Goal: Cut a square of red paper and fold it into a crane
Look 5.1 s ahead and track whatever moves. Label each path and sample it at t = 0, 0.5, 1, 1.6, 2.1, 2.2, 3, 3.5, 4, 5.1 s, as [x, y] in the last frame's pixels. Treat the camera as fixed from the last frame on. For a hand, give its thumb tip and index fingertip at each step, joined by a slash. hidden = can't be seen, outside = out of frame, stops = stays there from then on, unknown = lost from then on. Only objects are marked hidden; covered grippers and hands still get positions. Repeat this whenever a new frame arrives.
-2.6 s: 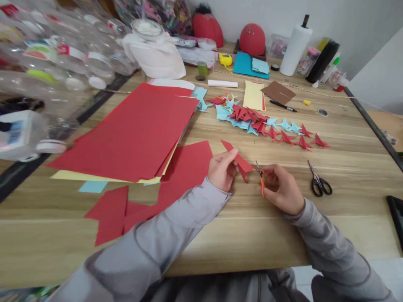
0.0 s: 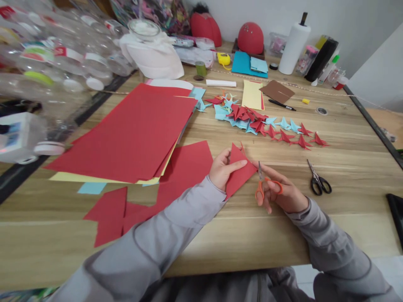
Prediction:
folded red paper square: [240, 169] [245, 170] [243, 169] [242, 172] [242, 173] [242, 173] [241, 173] [243, 174] [241, 172] [243, 178]
left hand: [250, 161]/[242, 151] [251, 165]/[248, 157] [253, 166]/[246, 160] [256, 170]/[252, 170] [255, 172]/[253, 171] [256, 172]/[253, 172] [257, 174]/[254, 172] [257, 175]/[256, 174] [253, 167]/[252, 164] [256, 170]/[256, 171]
right hand: [266, 183]/[253, 161] [277, 176]/[251, 165] [274, 181]/[254, 167] [272, 179]/[255, 181] [272, 177]/[257, 181] [273, 177]/[256, 182] [274, 175]/[258, 181] [273, 178]/[258, 186] [271, 180]/[256, 180] [275, 177]/[262, 186]

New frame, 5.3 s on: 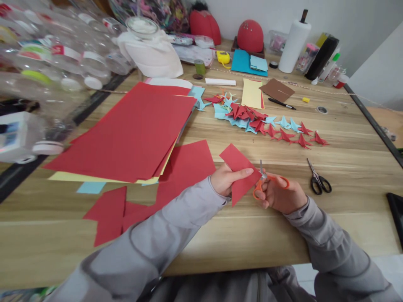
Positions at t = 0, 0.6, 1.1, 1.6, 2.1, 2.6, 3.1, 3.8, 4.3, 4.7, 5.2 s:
folded red paper square: [242, 177] [244, 173] [240, 170] [245, 178] [246, 181] [247, 180] [247, 180] [246, 179] [248, 182] stops
orange-handled scissors: [264, 179] [275, 173] [266, 179] [269, 180] [268, 182] stops
red paper offcut strip: [230, 155] [228, 154] [227, 152] [235, 155] [236, 159] [238, 156] [237, 157] [234, 155] [236, 158] stops
left hand: [255, 170]/[255, 172] [251, 162]/[257, 165] [250, 158]/[255, 167] [259, 173]/[262, 170] [254, 167]/[250, 169] [254, 167]/[253, 170] [255, 170]/[254, 170] [253, 169]/[256, 168] [255, 171]/[262, 170] [255, 175]/[261, 173] [255, 174]/[265, 172]
right hand: [275, 177]/[261, 186] [287, 174]/[271, 179] [277, 179]/[265, 189] [277, 179]/[258, 179] [275, 180]/[258, 180] [278, 176]/[264, 186] [277, 175]/[263, 182] [276, 177]/[262, 176] [278, 179]/[261, 184] [280, 177]/[266, 194] [277, 177]/[262, 188]

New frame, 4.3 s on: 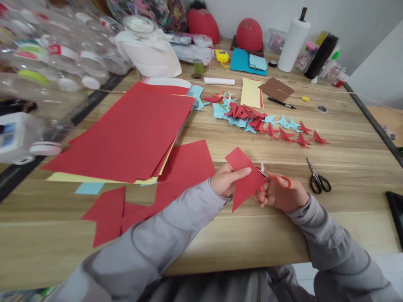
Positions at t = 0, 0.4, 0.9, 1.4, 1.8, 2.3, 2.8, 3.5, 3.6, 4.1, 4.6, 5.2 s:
folded red paper square: [247, 182] [247, 186] [246, 185] [245, 183] [248, 179] [247, 178] [252, 175] [263, 173] [261, 172] [246, 170] stops
orange-handled scissors: [266, 179] [266, 182] [265, 180] [272, 171] [268, 169] [264, 174] [267, 170] [282, 161] [283, 162] [268, 174] stops
red paper offcut strip: [235, 158] [238, 161] [236, 160] [235, 159] [238, 159] [238, 154] [234, 154] [198, 161] [173, 190] stops
left hand: [254, 170]/[261, 170] [254, 175]/[260, 172] [254, 173]/[264, 171] [253, 172]/[261, 168] [256, 170]/[258, 167] [252, 158]/[257, 160] [244, 150]/[257, 149] [222, 175]/[216, 155] [253, 178]/[247, 162] [253, 162]/[249, 160] stops
right hand: [277, 178]/[260, 184] [279, 177]/[265, 194] [276, 177]/[261, 188] [282, 173]/[269, 176] [263, 178]/[267, 169] [261, 184]/[263, 171] [261, 182]/[263, 168] [274, 168]/[279, 158] [273, 169]/[277, 159] [263, 186]/[266, 169] [264, 182]/[265, 169] [264, 181]/[265, 173]

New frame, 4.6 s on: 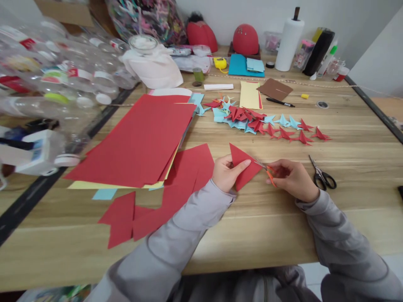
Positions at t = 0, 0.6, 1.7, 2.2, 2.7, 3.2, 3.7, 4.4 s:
folded red paper square: [243, 166] [245, 168] [248, 172] [251, 178] [252, 179] [254, 180] [255, 184] [255, 186]
left hand: [252, 161]/[249, 160] [254, 163]/[251, 161] [254, 163]/[254, 165] [253, 160]/[254, 170] [255, 164]/[255, 170] [255, 164]/[256, 172] [258, 166]/[258, 175] [261, 169]/[261, 176]

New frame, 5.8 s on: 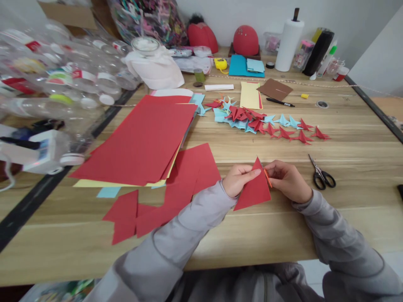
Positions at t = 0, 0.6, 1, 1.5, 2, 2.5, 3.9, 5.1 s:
folded red paper square: [255, 187] [255, 185] [256, 175] [257, 173] [256, 162] [252, 170] [265, 162] [260, 162]
orange-handled scissors: [267, 176] [275, 167] [279, 162] [326, 160] stops
left hand: [263, 171]/[262, 178] [260, 166]/[261, 174] [257, 160]/[261, 161] [257, 164]/[258, 159] [255, 160]/[244, 152] [261, 162]/[254, 159] unknown
right hand: [262, 181]/[263, 174] [263, 191]/[267, 182] [281, 168]/[283, 165] [321, 161]/[320, 161] [266, 162]/[270, 168] [258, 178]/[266, 179] [278, 156]/[280, 161] [275, 167]/[265, 167]

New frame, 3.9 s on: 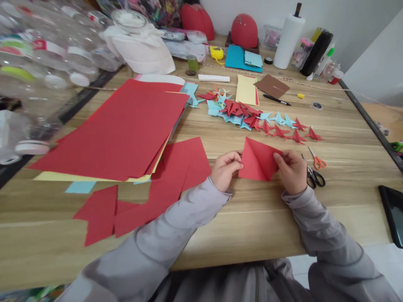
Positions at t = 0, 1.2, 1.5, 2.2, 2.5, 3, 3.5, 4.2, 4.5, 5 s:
folded red paper square: [259, 160] [254, 160] [252, 165] [250, 163] [249, 164] [247, 165] [248, 168] stops
right hand: [273, 155]/[274, 159] [269, 165]/[259, 165] [266, 170]/[257, 172] [260, 165]/[267, 172] stops

